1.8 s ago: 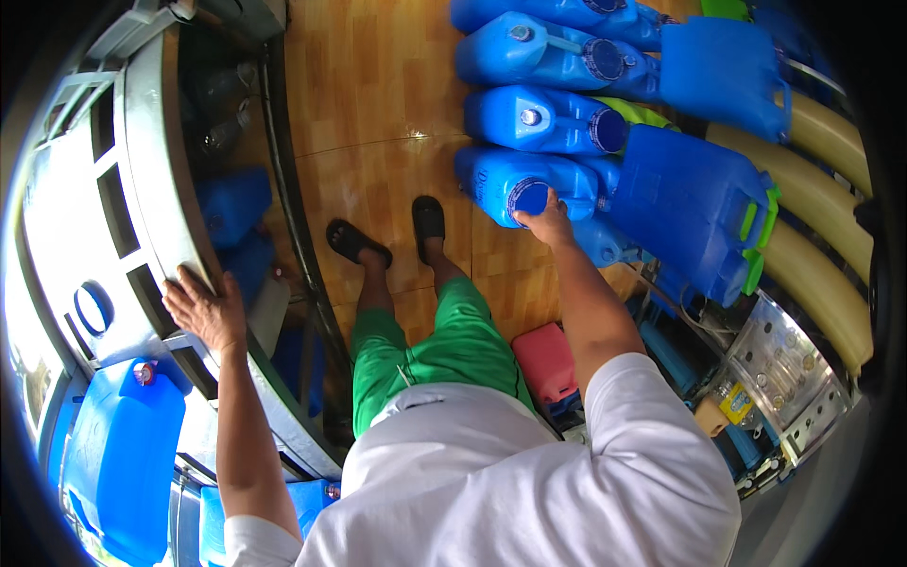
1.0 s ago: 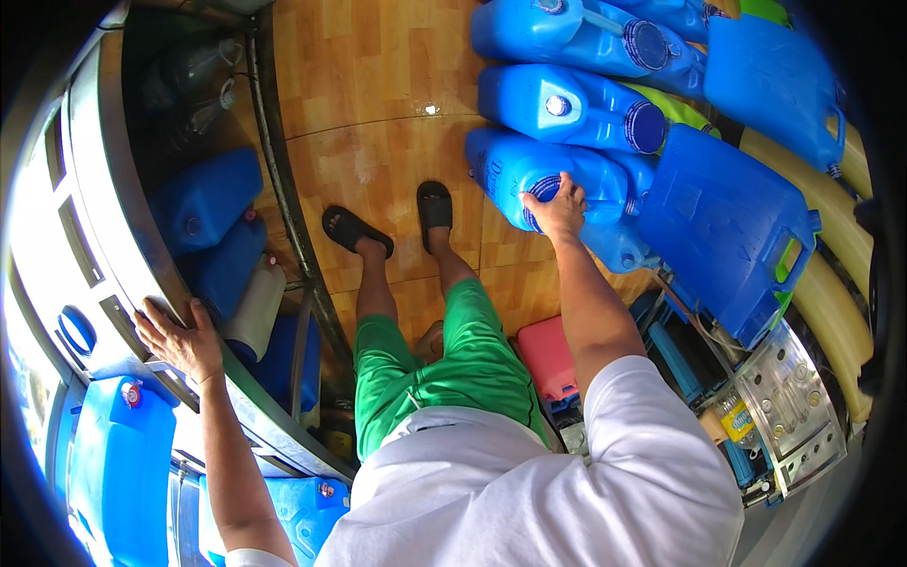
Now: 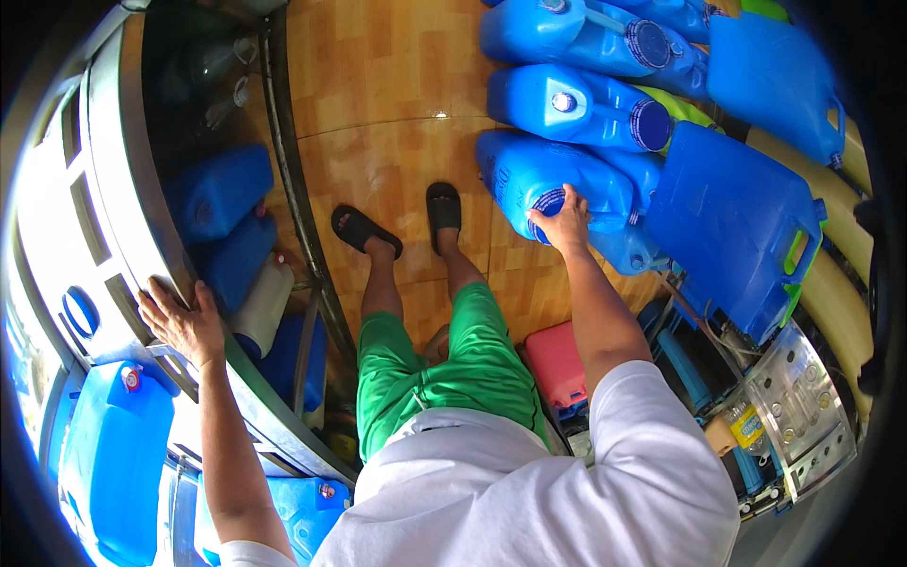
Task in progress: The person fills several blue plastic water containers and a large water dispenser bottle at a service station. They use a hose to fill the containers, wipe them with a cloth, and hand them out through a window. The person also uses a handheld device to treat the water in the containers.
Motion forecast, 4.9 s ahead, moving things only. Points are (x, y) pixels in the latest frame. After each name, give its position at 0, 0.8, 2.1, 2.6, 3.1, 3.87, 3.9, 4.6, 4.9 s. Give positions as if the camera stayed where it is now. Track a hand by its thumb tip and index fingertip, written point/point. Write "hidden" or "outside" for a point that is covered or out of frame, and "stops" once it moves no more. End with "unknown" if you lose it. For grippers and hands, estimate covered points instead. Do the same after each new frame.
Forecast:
dark blue water container with red tap: (734, 227) (734, 227) (734, 227) (734, 227) (734, 227) (747, 244) (748, 245) (747, 238) (730, 228)
right hand: (531, 214)/(570, 184) (526, 316)/(531, 301) (661, 322)/(665, 299) (815, 331)/(828, 319) (791, 272)/(798, 252) (775, 248)/(792, 226) (775, 249)/(792, 226) (776, 221)/(787, 199) (775, 204)/(785, 186)

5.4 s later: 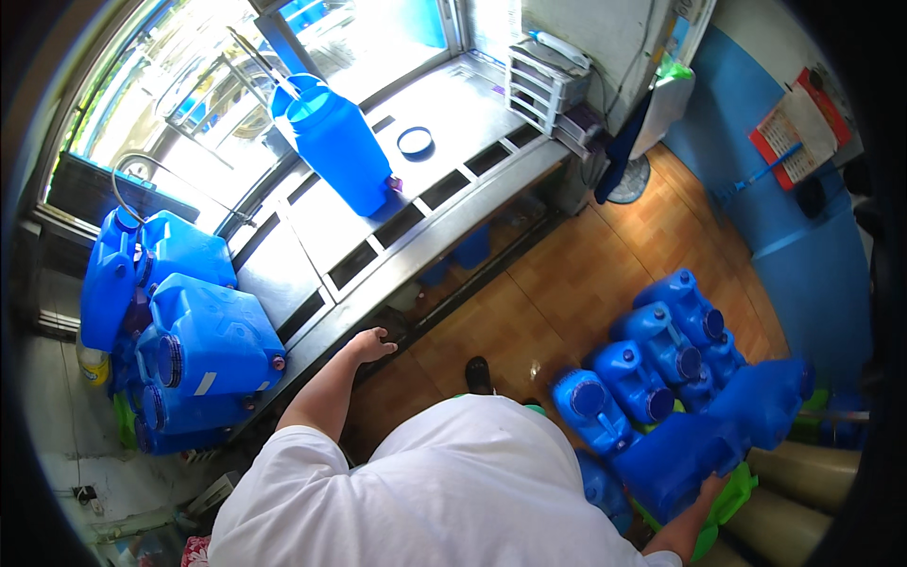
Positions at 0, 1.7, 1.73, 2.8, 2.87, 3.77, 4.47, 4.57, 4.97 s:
dark blue water container with red tap: (680, 462) (206, 234) (204, 231) (249, 192) stops
left hand: (399, 347)/(386, 330) (229, 263)/(194, 264) (227, 263)/(193, 263) (262, 109)/(266, 104) (260, 115)/(262, 107) (267, 100)/(263, 105) (309, 262)/(306, 268) (333, 286)/(326, 290) (415, 251)/(402, 254)
right hand: (713, 472)/(727, 472) (207, 235)/(211, 217) (219, 241)/(220, 222) (586, 139)/(590, 141) (588, 139)/(594, 138) (612, 138)/(613, 140) (600, 126)/(602, 118) (591, 121)/(590, 120) (609, 131)/(611, 129)

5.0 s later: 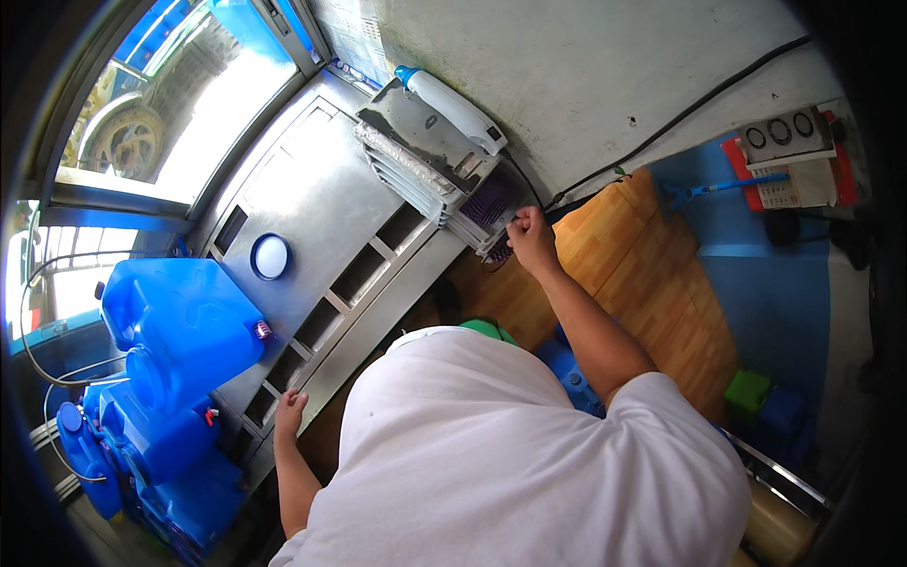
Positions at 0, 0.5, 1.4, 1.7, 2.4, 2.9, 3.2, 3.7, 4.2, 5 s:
white and blue heat gun: (452, 109) (452, 109) (452, 109) (452, 109) (452, 109) (452, 109) (452, 109) (448, 95) (478, 93) (277, 219)
purple plastic shrink seal: hidden hidden hidden hidden (425, 233) (384, 202) (363, 233) (253, 266) (108, 382) (103, 284)
left hand: (305, 396)/(295, 390) (328, 376)/(311, 366) (346, 334)/(329, 318) (355, 327)/(339, 308) (398, 260)/(383, 227) (390, 239)/(337, 160) (375, 247)/(360, 219) (250, 269)/(252, 269) (106, 382)/(107, 380) (99, 284)/(103, 279)
right hand: (508, 221)/(512, 216) (476, 209)/(478, 192) (494, 196)/(490, 181) (492, 196)/(487, 182) (444, 221)/(440, 210) (403, 190)/(397, 181) (370, 214)/(365, 201) (473, 132)/(481, 97) (496, 131)/(512, 105) (294, 265)/(307, 231)

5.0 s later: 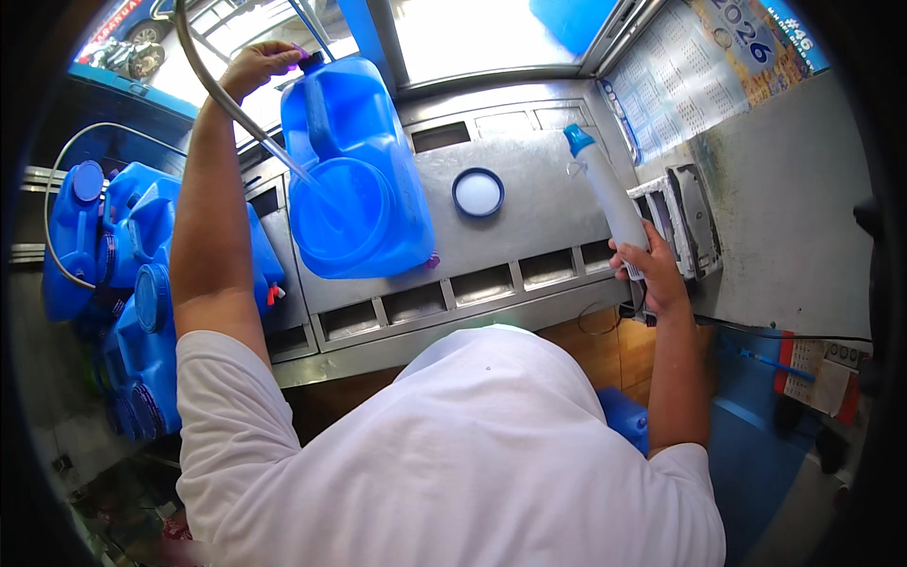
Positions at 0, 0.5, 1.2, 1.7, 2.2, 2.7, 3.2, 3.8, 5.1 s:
white and blue heat gun: (609, 196) (576, 215) (456, 93) (401, 47) (401, 47) (411, 45) (400, 39) stops
purple plastic shrink seal: (299, 60) (314, 48) (321, 62) (329, 60) (322, 64) stops
left hand: (299, 53)/(300, 56) (310, 52)/(312, 52) (319, 64)/(317, 55) (322, 67)/(320, 59) (324, 69)/(322, 60) (322, 66)/(320, 58) (320, 65)/(319, 59) (312, 68)/(318, 60) (302, 68)/(304, 52)
right hand: (621, 247)/(621, 225) (587, 266)/(591, 240) (512, 111)/(472, 99) (440, 76)/(436, 60) (445, 65)/(438, 49) (457, 61)/(446, 47) (443, 52)/(438, 38) stops

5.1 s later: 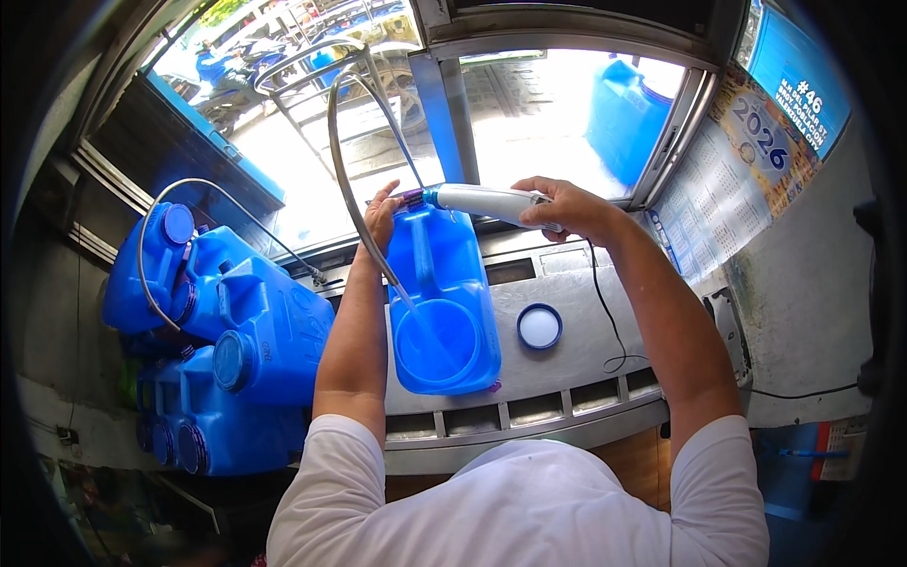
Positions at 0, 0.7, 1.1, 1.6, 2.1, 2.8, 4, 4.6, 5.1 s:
white and blue heat gun: (489, 203) (480, 201) (475, 175) (462, 168) (487, 194) (482, 207) (567, 285) (563, 368) (548, 380)
left hand: (396, 199)/(398, 182) (397, 203)/(402, 183) (396, 205)/(398, 182) (394, 205)/(394, 181) (396, 200)/(402, 183) (390, 183)/(398, 190) (341, 237)/(332, 226) (468, 382)/(477, 386) (467, 379)/(478, 380)
right hand: (522, 221)/(515, 198) (518, 212)/(509, 188) (506, 183)/(497, 163) (486, 166)/(482, 149) (524, 201)/(514, 181) (519, 227)/(509, 198) (605, 307)/(588, 281) (588, 379)/(578, 367) (568, 390)/(558, 379)

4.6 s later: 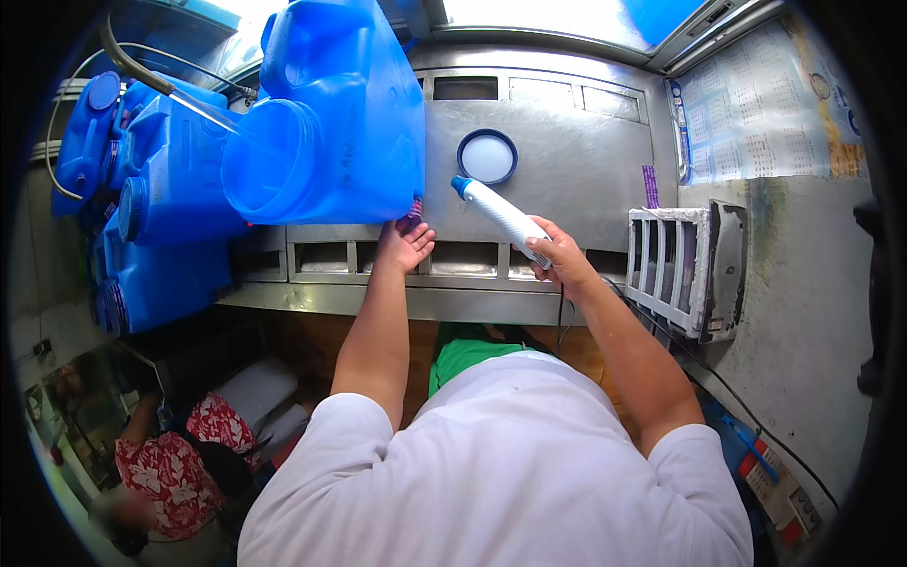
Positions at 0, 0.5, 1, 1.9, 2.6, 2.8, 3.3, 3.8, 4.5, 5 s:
white and blue heat gun: (502, 217) (479, 227) (467, 236) (465, 231) (438, 263) (420, 264) (428, 252) (463, 206) (475, 226) (735, 240)
left hand: (394, 211)/(408, 217) (396, 208)/(411, 210) (397, 208)/(407, 210) (394, 207)/(404, 214) (362, 259)/(365, 257) (332, 284)/(335, 280) (309, 312)/(311, 312) (299, 342)/(298, 344) (338, 345)/(333, 340) (231, 93)/(232, 82)
right hand: (529, 241)/(525, 220) (501, 247)/(497, 228) (488, 255)/(484, 236) (491, 243)/(484, 228) (439, 301)/(451, 275) (414, 304)/(432, 280) (424, 280)/(444, 259) (480, 206)/(476, 198) (507, 214)/(496, 216) (735, 309)/(742, 261)

